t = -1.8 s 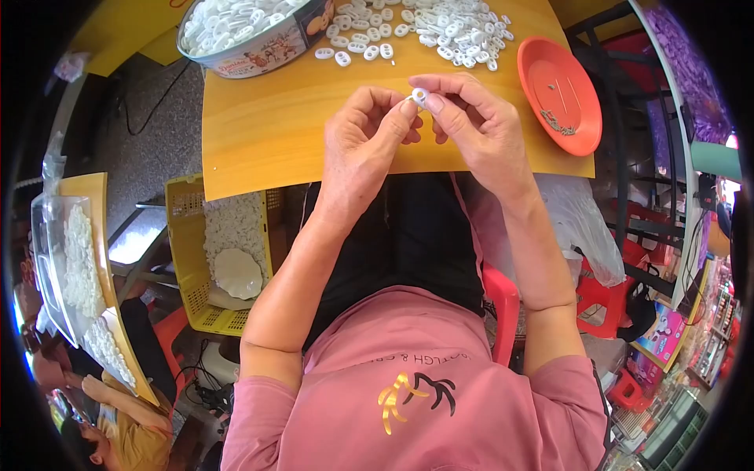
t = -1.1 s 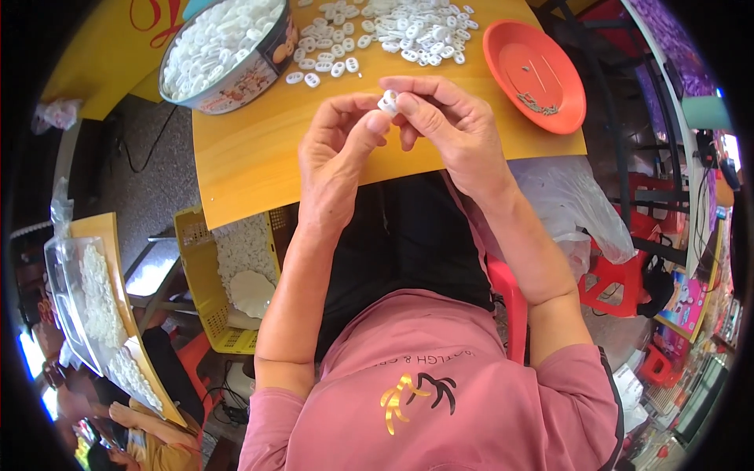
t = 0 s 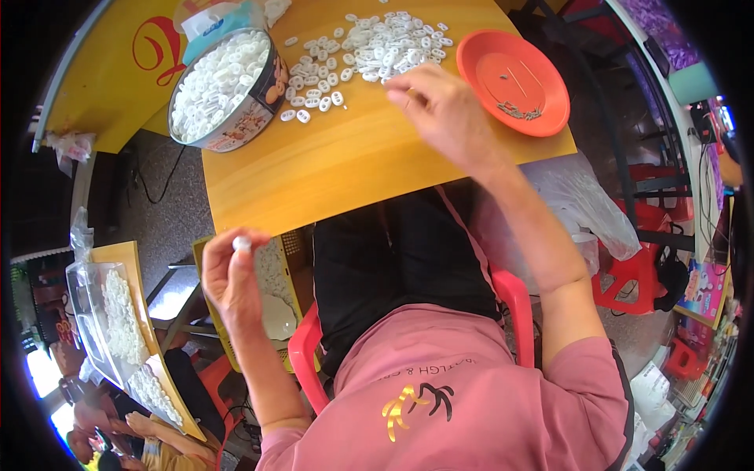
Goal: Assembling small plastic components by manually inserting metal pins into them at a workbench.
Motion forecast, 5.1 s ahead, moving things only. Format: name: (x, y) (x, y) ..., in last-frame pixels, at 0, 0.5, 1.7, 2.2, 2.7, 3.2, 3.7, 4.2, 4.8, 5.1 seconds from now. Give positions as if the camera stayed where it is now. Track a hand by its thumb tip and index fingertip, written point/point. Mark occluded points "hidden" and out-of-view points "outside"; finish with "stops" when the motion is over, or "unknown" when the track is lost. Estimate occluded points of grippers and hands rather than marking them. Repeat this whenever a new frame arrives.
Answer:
white plastic two-hole insert: hidden hidden (401, 104) (396, 119) (411, 126) (418, 131) (420, 131) (419, 131) (428, 147) (409, 146)
left hand: (240, 250)/(236, 230) (238, 281)/(239, 273) (390, 128)/(390, 115) (392, 127)/(390, 120) (409, 128)/(408, 125) (414, 134)/(412, 128) (414, 132)/(415, 128) (412, 133)/(413, 129) (424, 155)/(422, 146) (405, 151)/(405, 143)
right hand: (398, 94)/(396, 86) (410, 90)/(411, 86) (405, 93)/(412, 98) (412, 124)/(413, 121) (473, 92)/(477, 88) (508, 77)/(508, 73) (518, 68)/(512, 63) (513, 80)/(504, 72) (429, 125)/(421, 113) (424, 137)/(410, 131)

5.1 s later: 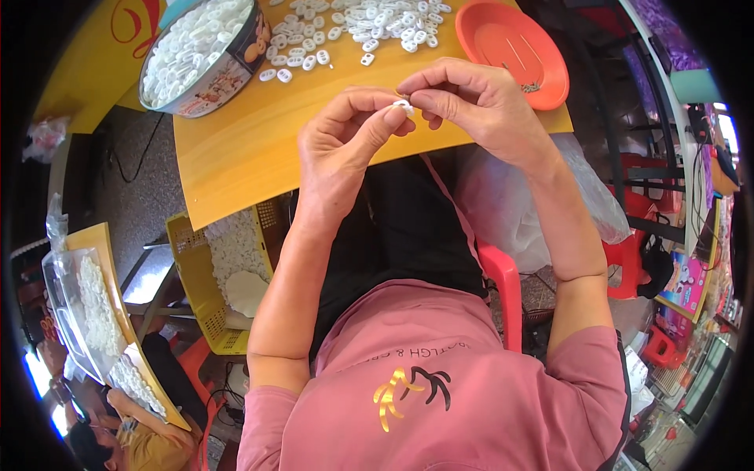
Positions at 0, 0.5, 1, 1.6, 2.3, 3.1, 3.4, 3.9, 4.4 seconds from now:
white plastic two-hole insert: (403, 106) (387, 94) (387, 93) (389, 92) (389, 89) (384, 95) (367, 98) (356, 93) (354, 94)
small metal spring pin: (406, 95) (405, 84) (396, 94) (399, 91) (397, 87) (393, 92) (375, 96) (367, 88) (365, 88)
white oval plastic shell: hidden hidden hidden hidden hidden hidden hidden (376, 51) (389, 60)
left hand: (398, 111)/(399, 103) (379, 94)/(386, 94) (379, 94)/(386, 96) (383, 97)/(388, 94) (392, 95)/(393, 97) (382, 97)/(384, 99) (369, 101)/(369, 102) (352, 95)/(356, 96) (350, 96)/(354, 97)
right hand: (422, 96)/(405, 90) (419, 87)/(410, 84) (409, 93)/(393, 83) (414, 86)/(401, 79) (401, 86)/(402, 87) (399, 88)/(407, 90) (384, 91)/(385, 89) (388, 49)/(385, 43) (393, 61)/(390, 52)

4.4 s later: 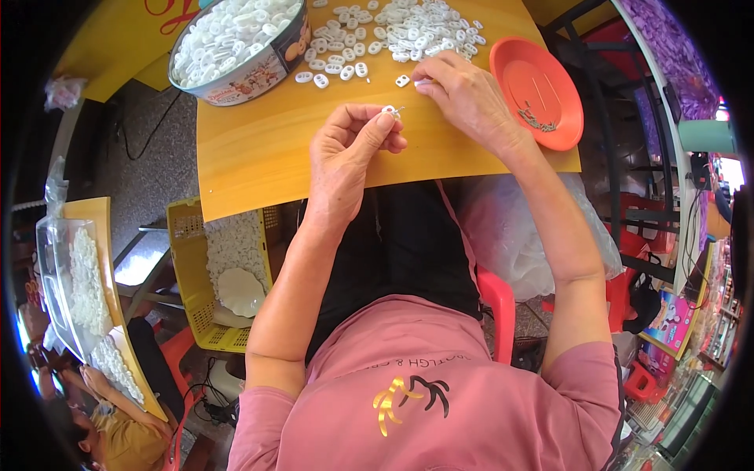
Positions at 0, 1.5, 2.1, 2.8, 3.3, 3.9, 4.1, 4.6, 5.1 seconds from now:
white plastic two-hole insert: (390, 112) (400, 116) (408, 116) (403, 118) (406, 118) (392, 144) (385, 152) hidden hidden
small metal spring pin: (401, 108) (408, 111) (417, 114) (411, 117) hidden hidden hidden hidden hidden
white oval plastic shell: (422, 82) (429, 98) (429, 103) (420, 108) (412, 113) (392, 140) (381, 149) hidden hidden
left hand: (386, 114)/(388, 114) (397, 118)/(400, 114) (406, 116)/(406, 118) (403, 120)/(401, 121) (404, 122)/(406, 122) (391, 141)/(418, 130) (388, 159)/(410, 143) (234, 188)/(234, 176) (204, 239)/(196, 230)
right hand: (426, 84)/(424, 75) (437, 105)/(425, 83) (439, 112)/(426, 88) (429, 117)/(418, 98) (423, 124)/(413, 108) (417, 144)/(399, 86) (408, 156)/(388, 89) (411, 98)/(404, 86) (403, 77)/(408, 77)

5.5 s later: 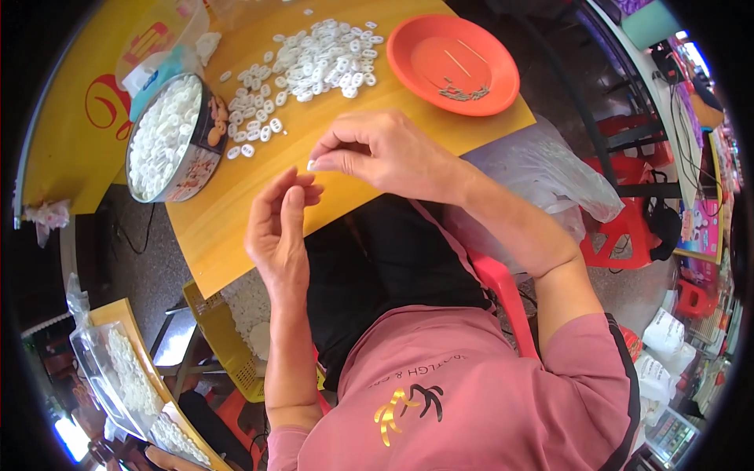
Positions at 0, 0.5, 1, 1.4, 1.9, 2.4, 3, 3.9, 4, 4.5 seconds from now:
white plastic two-hole insert: (311, 165) (354, 147) (357, 147) (348, 147) (334, 150) (340, 149) stops
small metal spring pin: hidden hidden hidden (352, 132) (370, 96) hidden hidden (349, 144) stops
left hand: (296, 192)/(294, 175) (346, 151)/(348, 145) (349, 151)/(350, 146) (341, 153)/(342, 147) (330, 156)/(332, 150) (335, 153)/(337, 149) (335, 160)/(336, 154) (338, 155)/(338, 150) stops
right hand: (324, 160)/(326, 153) (442, 74)/(442, 71) (446, 73)/(452, 73) (363, 125)/(349, 123) (387, 86)/(364, 84) (452, 60)/(445, 52) (457, 64)/(444, 57) (356, 138)/(350, 138) stops

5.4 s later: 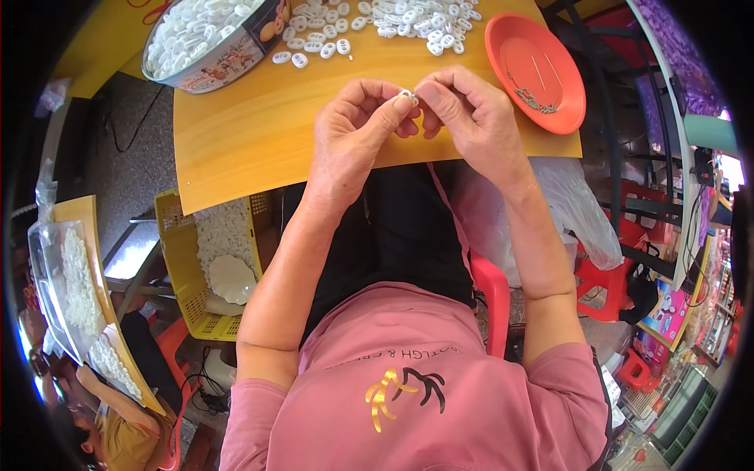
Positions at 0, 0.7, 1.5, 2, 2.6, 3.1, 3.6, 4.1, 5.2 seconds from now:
white plastic two-hole insert: (409, 97) (410, 101) (400, 91) (405, 94) (415, 107) (413, 106) (400, 94) (392, 89) (401, 91)
small metal spring pin: (416, 94) (417, 100) (407, 90) (414, 89) (426, 103) (422, 102) (408, 89) (400, 83) hidden
white oval plastic shell: hidden hidden hidden (407, 56) (407, 56) (403, 56) (413, 71) (420, 72) (410, 83)
left hand: (406, 98)/(405, 97) (413, 103)/(411, 105) (406, 95)/(403, 97) (403, 99)/(402, 94) (412, 109)/(410, 105) (410, 109)/(408, 104) (398, 98)/(399, 91) (384, 90)/(386, 87) (399, 93)/(396, 94)
right hand: (423, 92)/(424, 94) (424, 99)/(436, 99) (420, 89)/(428, 88) (435, 80)/(429, 64) (423, 59)/(422, 45) (409, 59)/(410, 48) (424, 70)/(413, 64) (427, 80)/(416, 72) (420, 90)/(408, 68)

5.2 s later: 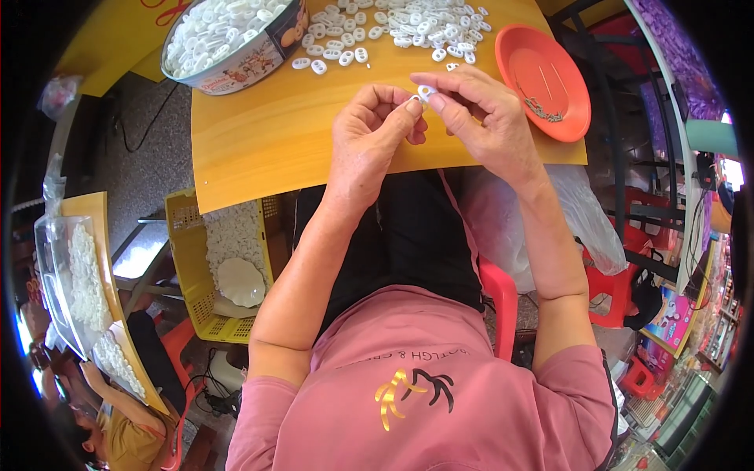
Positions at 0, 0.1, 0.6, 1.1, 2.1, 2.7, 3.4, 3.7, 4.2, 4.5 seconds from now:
white plastic two-hole insert: (417, 100) (415, 98) (408, 99) (391, 125) (385, 156) (381, 159) hidden hidden hidden hidden
white oval plastic shell: (426, 93) (423, 93) (417, 93) (402, 118) (395, 140) (386, 153) hidden hidden hidden hidden
white plastic two-hole insert: (452, 67) (452, 67) (452, 67) (452, 67) (452, 67) (452, 67) (447, 66) (450, 70) (437, 125) (442, 105)
left hand: (415, 102)/(413, 103) (414, 101)/(412, 102) (405, 105)/(403, 101) (383, 123)/(413, 97) (380, 174)/(418, 118) (388, 176)/(417, 147) (182, 223)/(171, 216) (216, 213)/(206, 197) (437, 130)/(437, 118) (441, 105)/(440, 102)
right hand: (436, 99)/(424, 78) (432, 103)/(420, 82) (428, 105)/(411, 81) (422, 126)/(403, 65) (418, 140)/(390, 156) (413, 159)/(376, 157) (461, 63)/(465, 59) (456, 68)/(464, 67) (460, 134)/(458, 131) (528, 94)/(524, 90)

